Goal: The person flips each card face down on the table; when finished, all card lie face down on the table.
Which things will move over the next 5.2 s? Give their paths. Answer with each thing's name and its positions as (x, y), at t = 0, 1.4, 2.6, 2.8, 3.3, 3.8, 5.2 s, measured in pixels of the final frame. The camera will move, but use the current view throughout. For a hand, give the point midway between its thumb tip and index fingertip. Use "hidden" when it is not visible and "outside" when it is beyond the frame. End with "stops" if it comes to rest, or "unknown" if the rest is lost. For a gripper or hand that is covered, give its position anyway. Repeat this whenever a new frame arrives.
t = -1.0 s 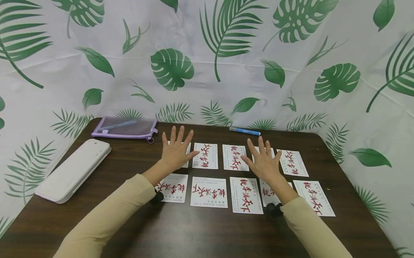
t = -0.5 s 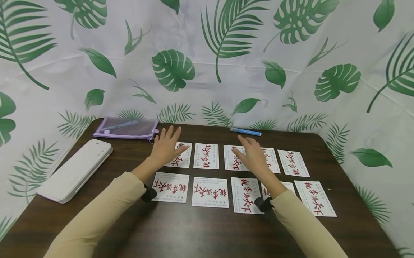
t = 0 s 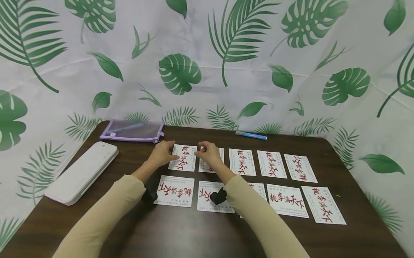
white card with red calligraphy: (183, 158) (183, 157) (184, 141) (183, 144) (176, 156) stops
left hand: (178, 148) (178, 147) (178, 137) (175, 146) (167, 155) (167, 156) (202, 150)
right hand: (199, 148) (198, 146) (195, 141) (195, 144) (189, 158) (188, 159) (224, 151)

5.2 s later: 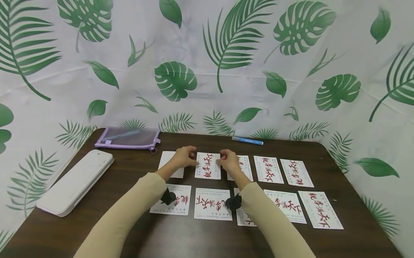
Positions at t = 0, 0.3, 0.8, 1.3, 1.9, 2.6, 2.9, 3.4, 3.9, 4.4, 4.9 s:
white card with red calligraphy: (208, 166) (208, 165) (208, 165) (210, 163) (207, 160) (201, 151) (204, 145) (204, 155) (202, 164) stops
left hand: (199, 155) (201, 157) (202, 158) (202, 156) (196, 149) (201, 135) (195, 142) (195, 157) (194, 166) stops
right hand: (220, 156) (220, 157) (221, 156) (223, 153) (219, 152) (210, 150) (216, 147) (217, 157) (215, 168) stops

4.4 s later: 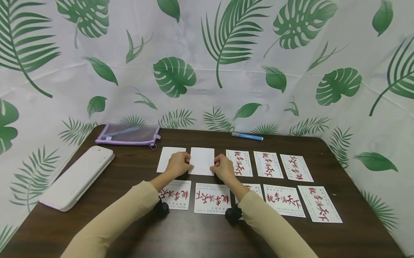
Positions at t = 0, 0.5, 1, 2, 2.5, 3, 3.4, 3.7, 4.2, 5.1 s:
white card with red calligraphy: (239, 163) (239, 163) (239, 163) (239, 164) (239, 164) (239, 162) (239, 159) (236, 159) (231, 154) (234, 143)
left hand: (194, 162) (194, 163) (205, 154) (230, 156) (231, 157) (230, 157) (229, 151) (227, 148) (224, 142) (225, 141)
right hand: (215, 165) (215, 165) (228, 153) (249, 156) (250, 156) (251, 153) (251, 149) (249, 149) (235, 153) (247, 144)

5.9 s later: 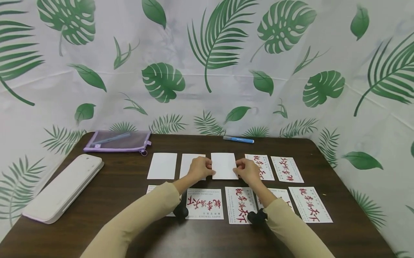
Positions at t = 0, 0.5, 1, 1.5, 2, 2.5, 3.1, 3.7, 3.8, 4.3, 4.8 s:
white card with red calligraphy: (259, 167) (259, 167) (259, 167) (259, 167) (259, 167) (260, 167) (260, 167) (260, 165) (260, 164) (257, 163) (250, 151)
left hand: (216, 168) (216, 171) (216, 168) (233, 158) (246, 160) (250, 160) (251, 161) (250, 160) (250, 159) (244, 151) (242, 144)
right hand: (237, 167) (238, 168) (240, 162) (265, 154) (268, 157) (268, 159) (269, 159) (272, 155) (272, 154) (266, 153) (249, 158)

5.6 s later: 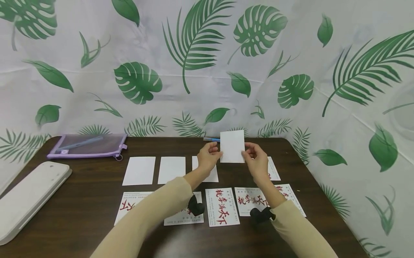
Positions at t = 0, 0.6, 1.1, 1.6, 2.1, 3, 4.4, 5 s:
white card with red calligraphy: (232, 146) (234, 162) (235, 167) stops
left hand: (222, 148) (226, 165) (226, 173) (226, 174) (230, 164) (251, 162) (257, 168) (257, 171)
right hand: (245, 148) (246, 163) (247, 168) (246, 168) (260, 155) (273, 160) stops

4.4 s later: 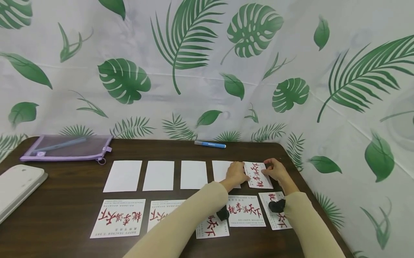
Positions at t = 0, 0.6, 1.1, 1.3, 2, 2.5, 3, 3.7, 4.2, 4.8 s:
white card with red calligraphy: (257, 175) (258, 175) (260, 170) (258, 169) (245, 154) (249, 152) (253, 157) (256, 173) stops
left hand: (249, 173) (249, 177) (249, 163) (247, 158) (238, 149) (241, 143) (244, 161) (248, 179) stops
right hand: (266, 167) (268, 165) (269, 160) (266, 159) (246, 161) (260, 150) (267, 157) (269, 172) stops

